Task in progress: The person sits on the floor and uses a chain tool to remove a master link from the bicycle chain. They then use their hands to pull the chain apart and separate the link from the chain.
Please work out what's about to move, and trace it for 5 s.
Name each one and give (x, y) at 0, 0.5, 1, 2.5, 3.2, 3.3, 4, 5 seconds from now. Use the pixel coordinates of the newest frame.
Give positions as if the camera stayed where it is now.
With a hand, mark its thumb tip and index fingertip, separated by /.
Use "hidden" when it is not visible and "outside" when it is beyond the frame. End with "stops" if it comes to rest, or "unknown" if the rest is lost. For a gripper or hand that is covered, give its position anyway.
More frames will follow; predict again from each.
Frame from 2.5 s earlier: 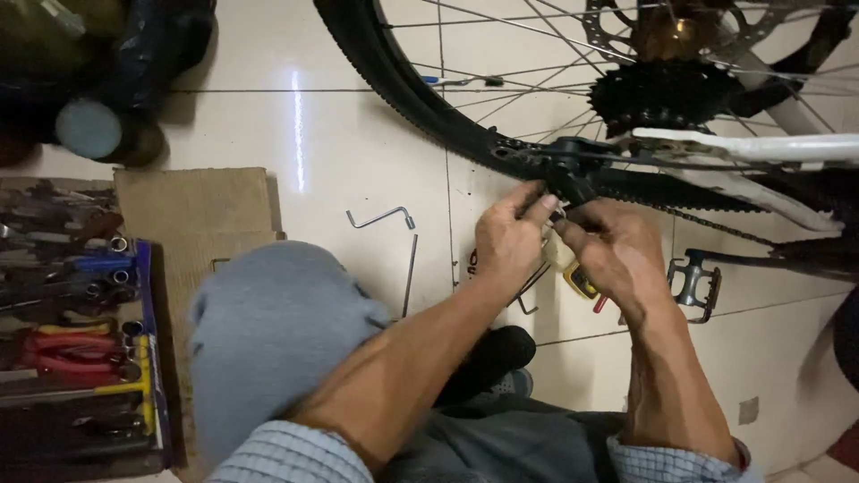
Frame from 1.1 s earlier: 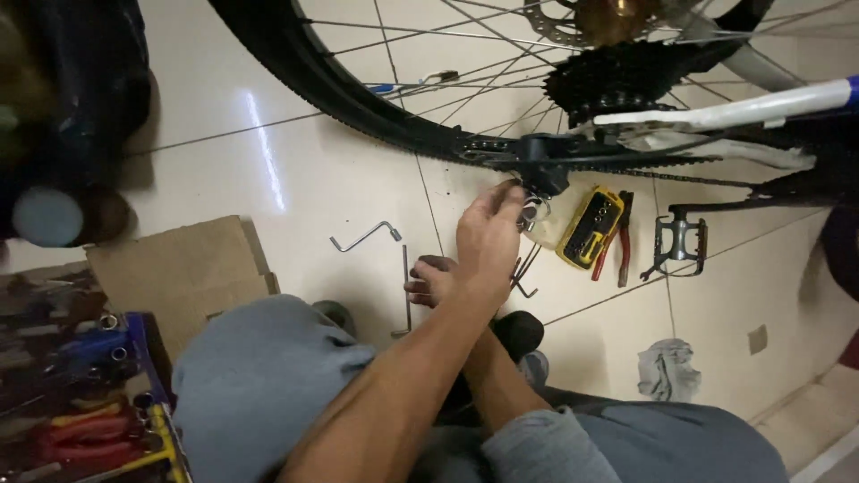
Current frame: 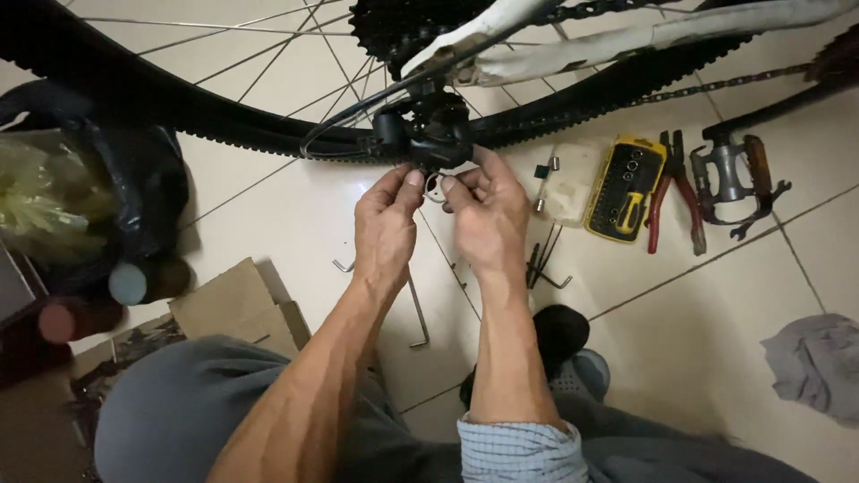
left hand: (420, 174)/(424, 164) (427, 172)/(432, 165) (429, 176)/(426, 164) (421, 176)/(419, 165) (405, 167)/(414, 174) (404, 169)/(413, 174) (400, 169)/(413, 185) (417, 183)/(421, 165)
right hand: (448, 182)/(460, 150) (450, 181)/(448, 171) (444, 179)/(440, 174) (426, 174)/(433, 175) (433, 181)/(438, 168) (433, 183)/(438, 175) (434, 180)/(433, 166) (438, 189)/(438, 183)

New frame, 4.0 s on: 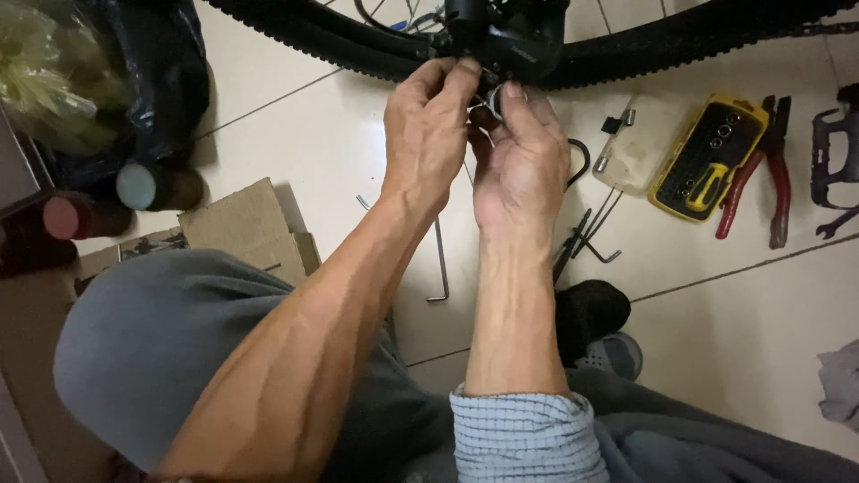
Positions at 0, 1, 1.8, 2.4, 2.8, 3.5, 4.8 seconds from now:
left hand: (470, 61)/(482, 87) (488, 85)/(495, 64) (495, 85)/(502, 68) (498, 90)/(506, 73) (497, 88)/(505, 74) (484, 83)/(491, 70) (480, 80)/(486, 69)
right hand: (507, 88)/(507, 70) (514, 97)/(513, 90) (516, 96)/(518, 86) (516, 95)/(519, 83) (516, 90)/(514, 83) stops

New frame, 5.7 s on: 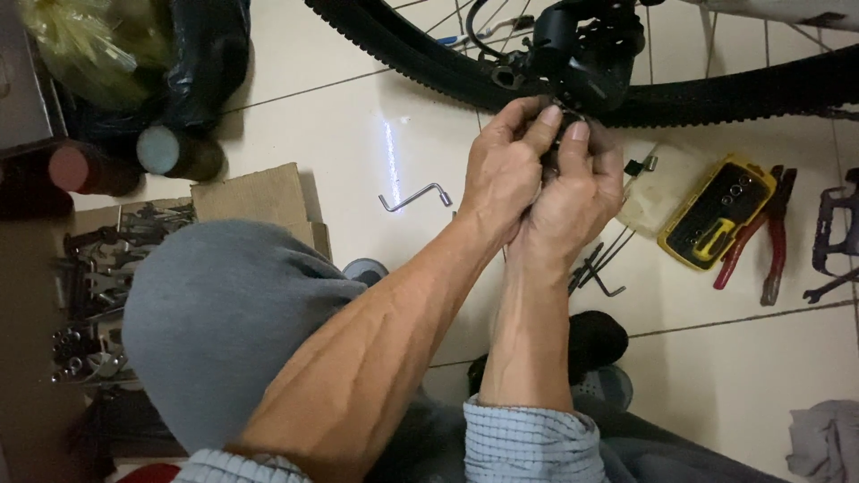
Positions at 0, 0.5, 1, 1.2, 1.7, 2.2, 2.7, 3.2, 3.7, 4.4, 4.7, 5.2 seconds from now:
coiled silver wire cable: (565, 123) (568, 123) (567, 120) (563, 122) (558, 130) (554, 130) (552, 127) (545, 130) (549, 129) (547, 121) (557, 129) (567, 126)
left hand: (551, 101)/(554, 95) (545, 110)/(548, 104) (552, 102)/(551, 93) (555, 100)/(550, 90) (556, 100)/(548, 85) (546, 94)/(546, 84) (555, 99)/(549, 94) (547, 94)/(546, 91) (539, 87)/(541, 104) (525, 93)/(540, 96) (543, 114)/(545, 116) (558, 105)/(556, 103)
right hand: (578, 113)/(582, 108) (583, 116)/(583, 116) (580, 114)/(579, 110) (578, 114)/(578, 113) (581, 118)/(581, 119) (572, 128)/(571, 128) (564, 119)/(569, 123) (545, 127)/(550, 114) (556, 134)/(560, 122) (563, 124)/(568, 129) (574, 126)/(567, 111) (579, 123)/(579, 119)

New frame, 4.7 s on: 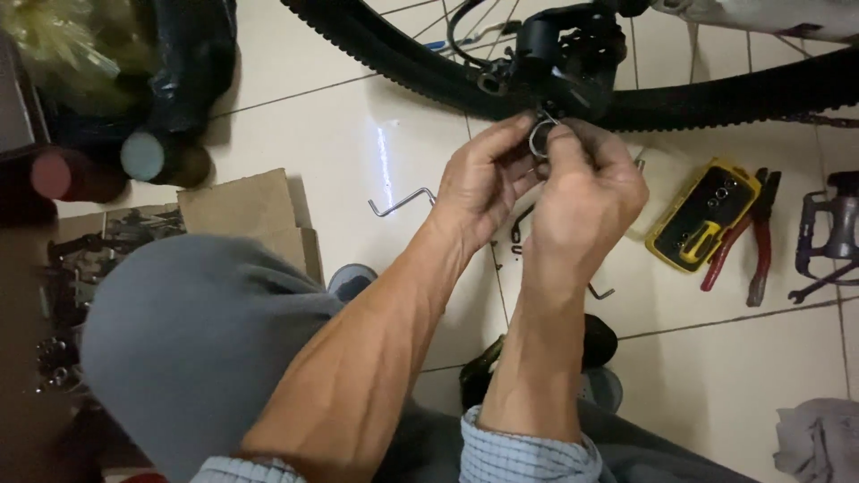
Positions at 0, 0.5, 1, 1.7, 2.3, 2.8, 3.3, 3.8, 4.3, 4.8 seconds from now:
left hand: (529, 122)/(532, 124) (544, 113)/(543, 111) (545, 114)/(538, 103) (540, 114)/(538, 101) (542, 112)/(544, 104) (545, 108)/(544, 98) (545, 114)/(548, 104) (544, 107)/(547, 98) (541, 106)/(545, 96) (544, 113)/(547, 103)
right hand: (559, 136)/(552, 120) (564, 132)/(565, 129) (562, 137)/(565, 131) (549, 133)/(551, 123) (547, 135)/(559, 129) (541, 132)/(551, 129) (535, 121)/(562, 117) (546, 134)/(553, 106) (537, 135)/(545, 115) (545, 138)/(553, 129)

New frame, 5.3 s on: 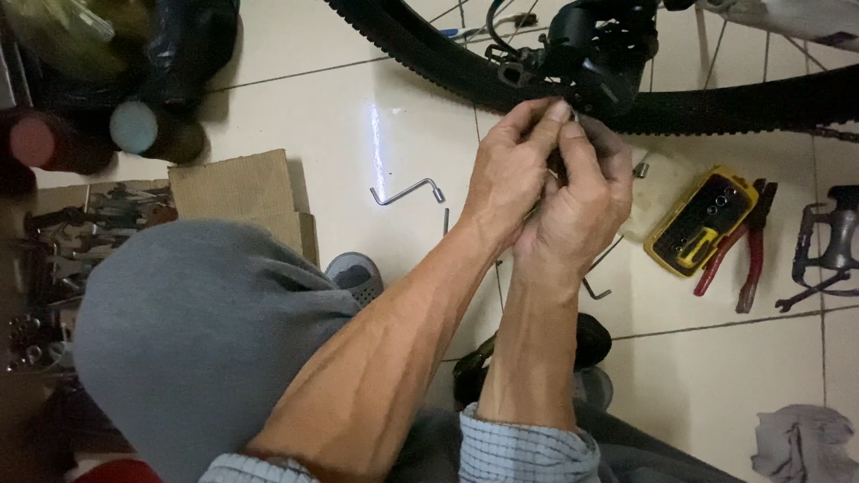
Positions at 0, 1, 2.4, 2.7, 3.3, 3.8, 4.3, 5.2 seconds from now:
left hand: (571, 104)/(570, 99) (557, 106)/(561, 100) (545, 98)/(551, 98) (547, 100)/(554, 101) (555, 103)/(566, 105) (560, 98)/(570, 103) (557, 104)/(571, 111) (569, 108)/(572, 99)
right hand: (567, 119)/(584, 117) (580, 119)/(588, 119) (584, 124)/(586, 108) (579, 122)/(580, 124) (578, 120)/(587, 111) (582, 118)/(584, 115) (579, 119)/(592, 108) (584, 117)/(601, 100)

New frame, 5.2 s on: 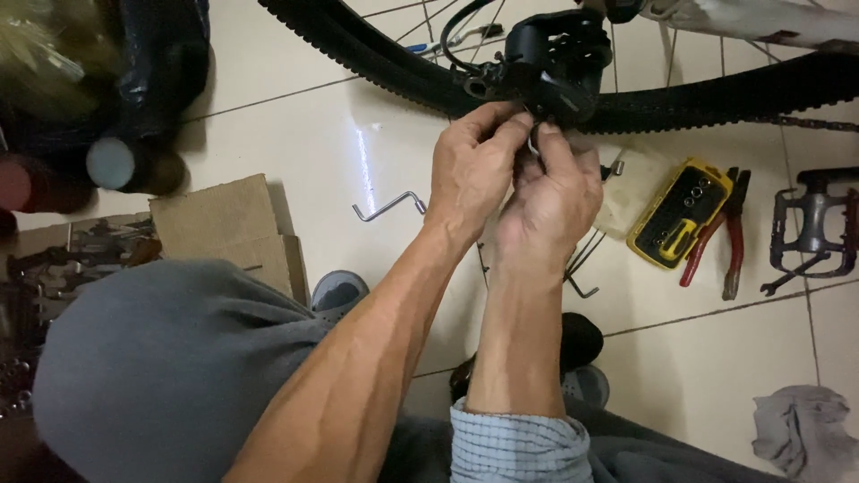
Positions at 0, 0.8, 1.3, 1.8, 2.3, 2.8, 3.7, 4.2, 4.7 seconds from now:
coiled silver wire cable: (538, 138) (534, 139) (531, 133) (532, 138) (525, 141) (525, 138) (503, 153) (497, 152) (497, 149)
left hand: (530, 118)/(534, 108) (518, 104)/(525, 104) (517, 109)/(530, 110) (516, 108)/(522, 115) (522, 111)/(526, 110) (517, 105)/(522, 98) (515, 116)/(515, 106) (507, 114)/(511, 104) (505, 118)/(499, 123)
right hand: (546, 125)/(561, 107) (542, 125)/(559, 124) (530, 128)/(547, 137) (520, 143)/(534, 130) (519, 150)/(529, 139) (514, 153)/(523, 143) (522, 133)/(531, 130) (510, 111)/(514, 126) (521, 131)/(524, 114)

